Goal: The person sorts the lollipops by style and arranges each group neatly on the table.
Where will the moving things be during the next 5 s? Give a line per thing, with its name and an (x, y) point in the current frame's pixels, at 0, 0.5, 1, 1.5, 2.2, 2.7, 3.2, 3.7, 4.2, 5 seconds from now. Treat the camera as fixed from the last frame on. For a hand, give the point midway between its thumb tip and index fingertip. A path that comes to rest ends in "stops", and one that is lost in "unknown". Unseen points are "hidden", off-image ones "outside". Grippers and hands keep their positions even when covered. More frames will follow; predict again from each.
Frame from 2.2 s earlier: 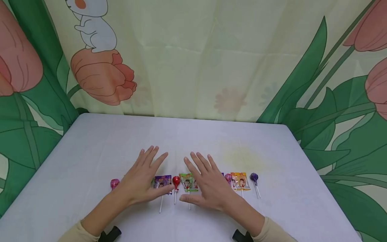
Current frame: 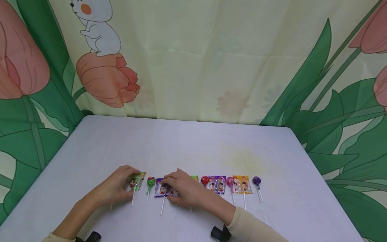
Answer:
flat lollipop in green wrapper: (137, 182) (138, 170) (140, 154) stops
flat lollipop in purple wrapper: (164, 188) (164, 189) (163, 189) (164, 190) (163, 190) (163, 189) (163, 181) (162, 165) (158, 156) (157, 152)
left hand: (139, 186) (139, 172) (142, 155) stops
right hand: (166, 191) (166, 192) (166, 193) (166, 192) (167, 191) (166, 187) (167, 179) (165, 165) (162, 155) (159, 151)

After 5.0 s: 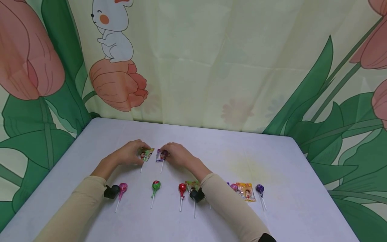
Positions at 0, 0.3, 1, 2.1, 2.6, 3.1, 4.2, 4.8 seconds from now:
right hand: (165, 154) (165, 155) (164, 157) (169, 167) (176, 174) (187, 185) (195, 192) (195, 192)

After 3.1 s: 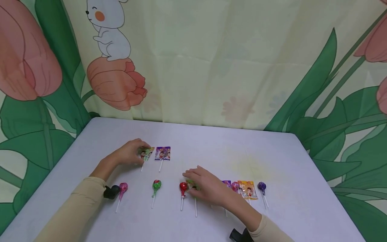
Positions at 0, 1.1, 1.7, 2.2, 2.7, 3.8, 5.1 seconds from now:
flat lollipop in green wrapper: (192, 186) (196, 189) (196, 188) (195, 187) (195, 177) (184, 160) (178, 155)
right hand: (187, 184) (195, 191) (196, 191) (195, 189) (194, 179) (184, 162) (178, 157)

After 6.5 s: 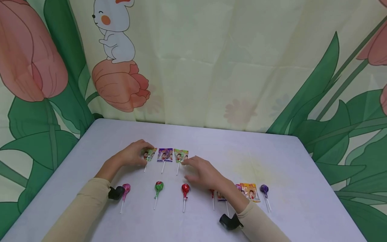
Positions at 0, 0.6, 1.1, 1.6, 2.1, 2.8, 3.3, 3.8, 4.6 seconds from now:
flat lollipop in purple wrapper: (221, 196) (221, 196) (221, 196) (221, 196) (221, 196) (226, 192) (226, 192) (225, 192) (225, 185)
right hand: (185, 172) (192, 180) (198, 182) (206, 183) (214, 184) (223, 189) (225, 194) (225, 194) (226, 188)

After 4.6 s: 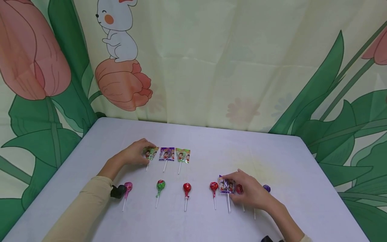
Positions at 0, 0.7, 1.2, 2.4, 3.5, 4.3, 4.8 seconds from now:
flat lollipop in purple wrapper: (227, 185) (224, 174) (218, 167) (202, 160) (199, 158) stops
right hand: (228, 188) (225, 177) (219, 171) (204, 162) (201, 161) (205, 162) (210, 167)

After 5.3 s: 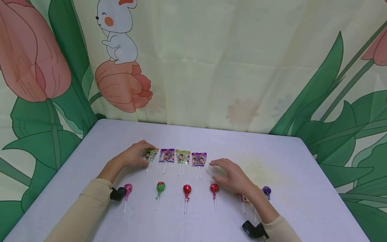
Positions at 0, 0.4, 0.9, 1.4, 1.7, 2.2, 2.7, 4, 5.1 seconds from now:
flat lollipop in orange wrapper: (247, 200) (247, 200) (247, 200) (247, 200) (247, 200) (247, 200) (254, 194) (252, 195) (250, 191)
right hand: (213, 172) (217, 174) (222, 177) (229, 181) (234, 182) (239, 187) (247, 192) (252, 196) (252, 192)

